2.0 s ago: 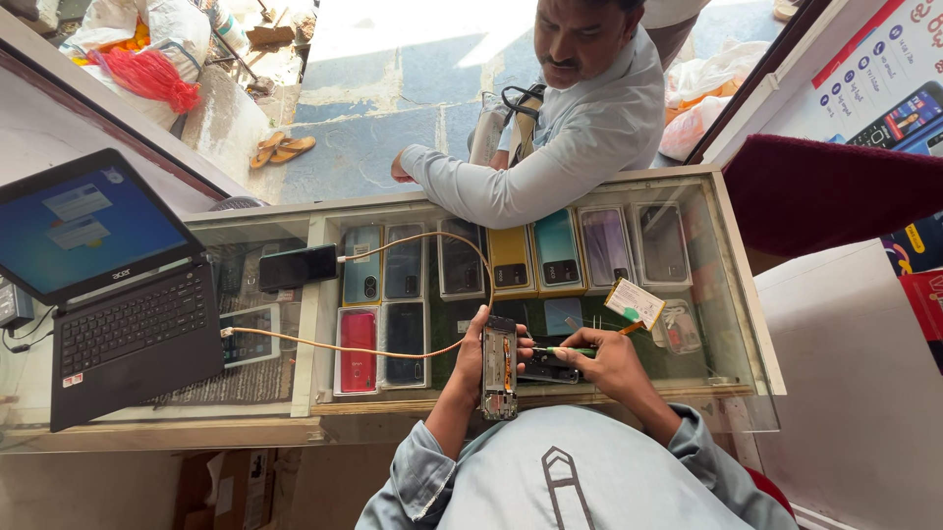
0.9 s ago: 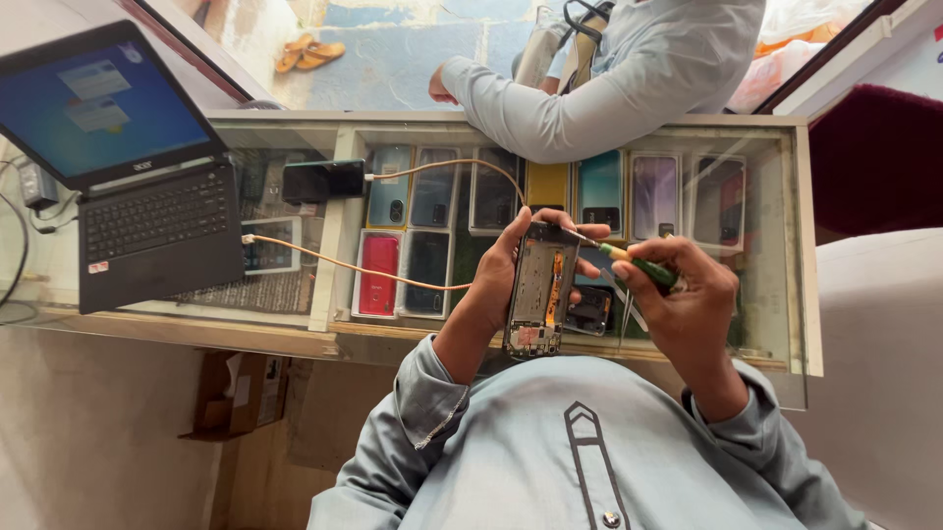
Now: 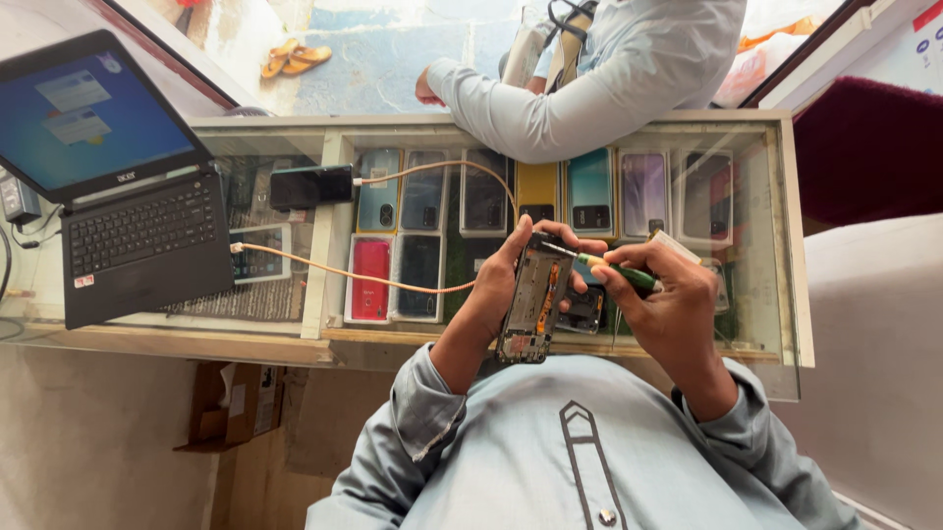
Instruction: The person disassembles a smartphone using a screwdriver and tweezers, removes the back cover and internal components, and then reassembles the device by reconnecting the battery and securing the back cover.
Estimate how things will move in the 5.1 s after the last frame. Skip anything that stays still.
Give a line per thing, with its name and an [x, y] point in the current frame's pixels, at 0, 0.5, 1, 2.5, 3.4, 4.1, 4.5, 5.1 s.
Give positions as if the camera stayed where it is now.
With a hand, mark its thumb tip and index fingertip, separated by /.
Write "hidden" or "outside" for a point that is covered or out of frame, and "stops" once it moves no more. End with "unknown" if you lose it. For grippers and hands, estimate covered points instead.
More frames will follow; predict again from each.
opened smartphone chassis: [535, 299] [532, 324] [535, 334] [537, 339] [535, 341] [533, 341] [532, 326] [524, 316]
green-handled screwdriver: [604, 266] [603, 283] [602, 292] [607, 303] [603, 308] [596, 301] [603, 294] [614, 307]
left hand: [522, 213]/[571, 240] [547, 249]/[569, 267] [550, 262]/[570, 285] [552, 267]/[570, 293] [551, 273]/[569, 298] [549, 268]/[569, 293] [536, 255]/[565, 273] [515, 246]/[556, 271]
right hand: [597, 267]/[612, 257] [593, 285]/[611, 281] [607, 288]/[602, 288] [605, 308]/[609, 290] [600, 309]/[601, 299] [602, 297]/[597, 294] [600, 302]/[609, 287] [612, 305]/[621, 296]

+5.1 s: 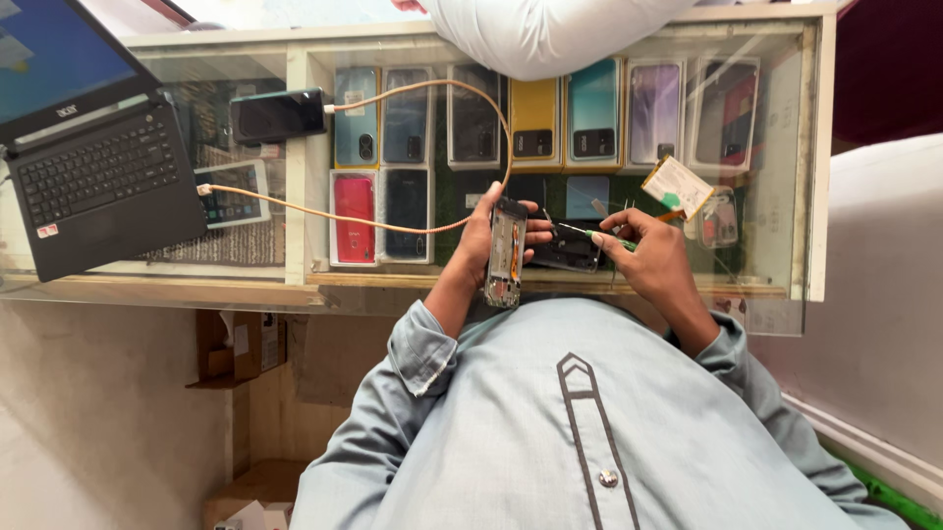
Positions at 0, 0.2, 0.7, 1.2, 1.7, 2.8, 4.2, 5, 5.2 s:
opened smartphone chassis: [507, 252] [510, 254] [511, 257] [513, 265] [510, 269] [506, 270] [517, 268] stops
green-handled screwdriver: [600, 238] [579, 229] [567, 226] [567, 226] [569, 228] [572, 228] [583, 230] [602, 250] [616, 250]
left hand: [494, 177]/[539, 202] [501, 175]/[548, 204] [505, 183]/[549, 209] [519, 189]/[540, 213] [516, 191]/[543, 219] [515, 190]/[543, 220] [531, 188]/[554, 219] [500, 177]/[551, 205] [519, 184]/[550, 214]
right hand: [598, 237]/[607, 227] [577, 231]/[584, 223] [561, 225]/[569, 215] [562, 229]/[577, 231] [575, 222]/[571, 221] [564, 239]/[570, 216] [584, 223]/[579, 214] [594, 251]/[598, 247] [611, 250]/[616, 249]

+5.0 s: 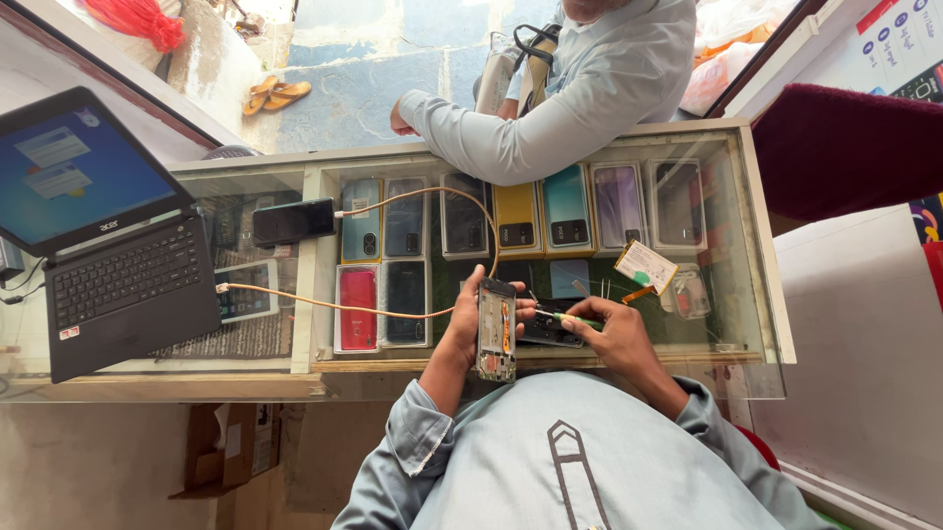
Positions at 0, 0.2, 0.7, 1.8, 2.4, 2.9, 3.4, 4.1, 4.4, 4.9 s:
green-handled screwdriver: [572, 321] [585, 320] [568, 287] [547, 285] [543, 294] [547, 300] [550, 303] [546, 307] [543, 305] [554, 307]
left hand: [475, 262]/[523, 284] [492, 267]/[523, 291] [490, 253]/[543, 282] [495, 260]/[532, 286] [498, 272]/[526, 302] [500, 281]/[529, 311] [499, 281]/[529, 310] [496, 282]/[528, 310] [498, 282]/[528, 310] [485, 276]/[523, 294]
right hand: [565, 322]/[569, 318] [580, 320]/[585, 319] [565, 293]/[572, 278] [545, 286]/[554, 275] [540, 293]/[551, 293] [549, 289]/[551, 300] [553, 294]/[547, 291] [550, 302]/[544, 304] [548, 301]/[546, 299] [551, 314]/[559, 301]

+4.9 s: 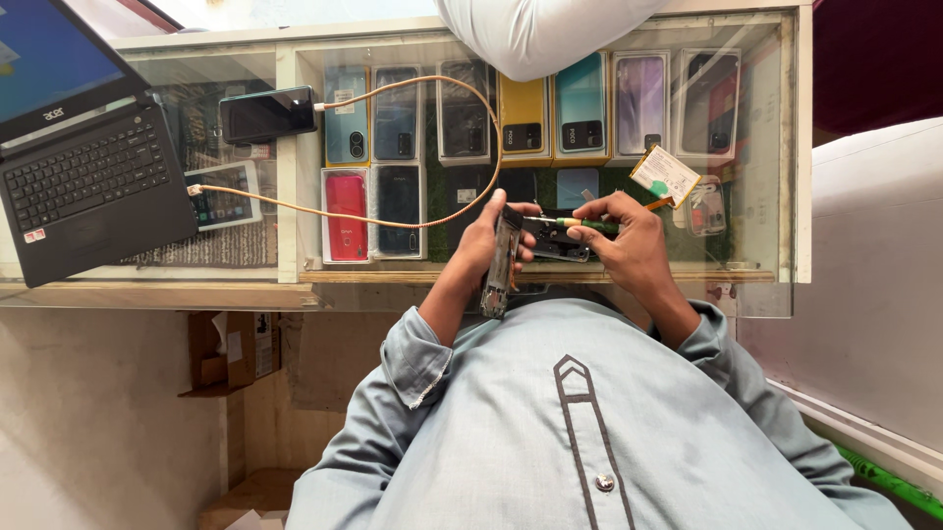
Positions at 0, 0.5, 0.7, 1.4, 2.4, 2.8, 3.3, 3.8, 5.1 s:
green-handled screwdriver: [575, 224] [585, 246] [598, 234] [554, 219] [554, 215] [555, 215] [557, 213] [551, 216] [578, 242]
left hand: [497, 188]/[538, 209] [484, 179]/[535, 208] [485, 180]/[529, 208] [498, 181]/[541, 212] [504, 179]/[529, 210] [501, 182]/[527, 217] [497, 179]/[526, 216] [497, 182]/[527, 220] [470, 174]/[523, 200]
right hand: [571, 232]/[580, 217] [581, 247]/[586, 239] [594, 237]/[599, 230] [551, 221]/[556, 211] [553, 213]/[562, 205] [548, 219]/[562, 212] [550, 216]/[555, 179] [545, 220]/[551, 192] [573, 247]/[579, 241]

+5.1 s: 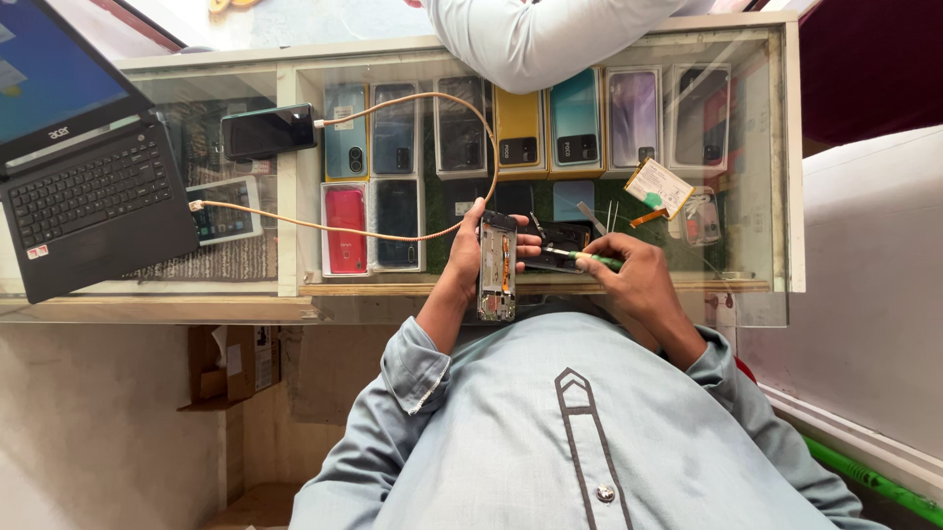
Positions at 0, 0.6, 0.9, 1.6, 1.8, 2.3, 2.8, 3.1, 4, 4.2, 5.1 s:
opened smartphone chassis: [498, 266] [497, 266] [520, 262] [534, 271] [535, 269] [534, 265] [534, 265] [535, 267] [535, 264] [527, 261] [528, 258]
green-handled screwdriver: [586, 258] [634, 229] [631, 227] [622, 216] stops
left hand: [477, 192]/[530, 216] [468, 192]/[541, 198] [479, 184]/[552, 190] [494, 190]/[552, 204] [498, 187]/[558, 209] [505, 183]/[561, 206] [507, 195]/[546, 199] [515, 198]/[541, 211] [510, 196]/[559, 211] [487, 192]/[554, 191] [488, 200]/[546, 196]
right hand: [581, 262]/[587, 255] [635, 242]/[641, 219] [607, 225]/[616, 199] [524, 219]/[517, 197] [527, 225]/[527, 208] [527, 221]/[527, 199] [531, 213]/[523, 188] [531, 212]/[524, 180] [533, 220]/[538, 207] [567, 204]/[572, 192] [535, 231]/[541, 223]

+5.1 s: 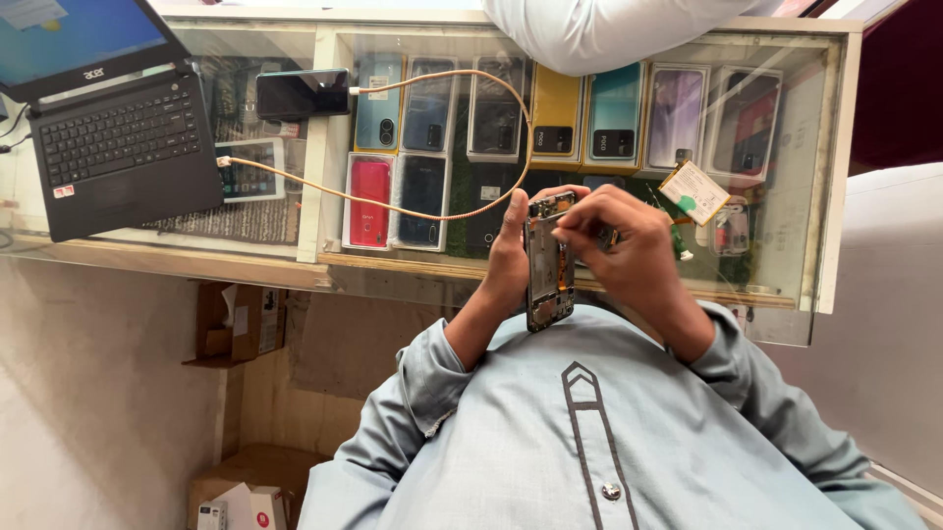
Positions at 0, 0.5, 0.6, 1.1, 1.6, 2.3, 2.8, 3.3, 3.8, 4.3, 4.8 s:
opened smartphone chassis: [550, 262] [543, 268] [543, 268] [544, 264] [540, 268] [524, 259] [523, 242] [583, 212] [580, 267] [575, 238] [622, 223]
left hand: [514, 193]/[578, 195] [513, 202]/[570, 194] [514, 198]/[573, 192] [517, 196]/[577, 191] [521, 199]/[571, 201] [471, 189]/[548, 186] [456, 188]/[523, 168] [434, 189]/[540, 172] [511, 202]/[615, 226] [527, 195]/[598, 199] [635, 209]/[593, 147]
right hand: [562, 234]/[570, 225] [540, 234]/[541, 222] [541, 231]/[543, 220] [543, 230]/[543, 218] [543, 237]/[556, 226] [613, 198]/[616, 188] [596, 217]/[584, 215] [639, 192]/[633, 181] [624, 195]/[602, 197] [611, 232]/[624, 197] [646, 259]/[651, 203]

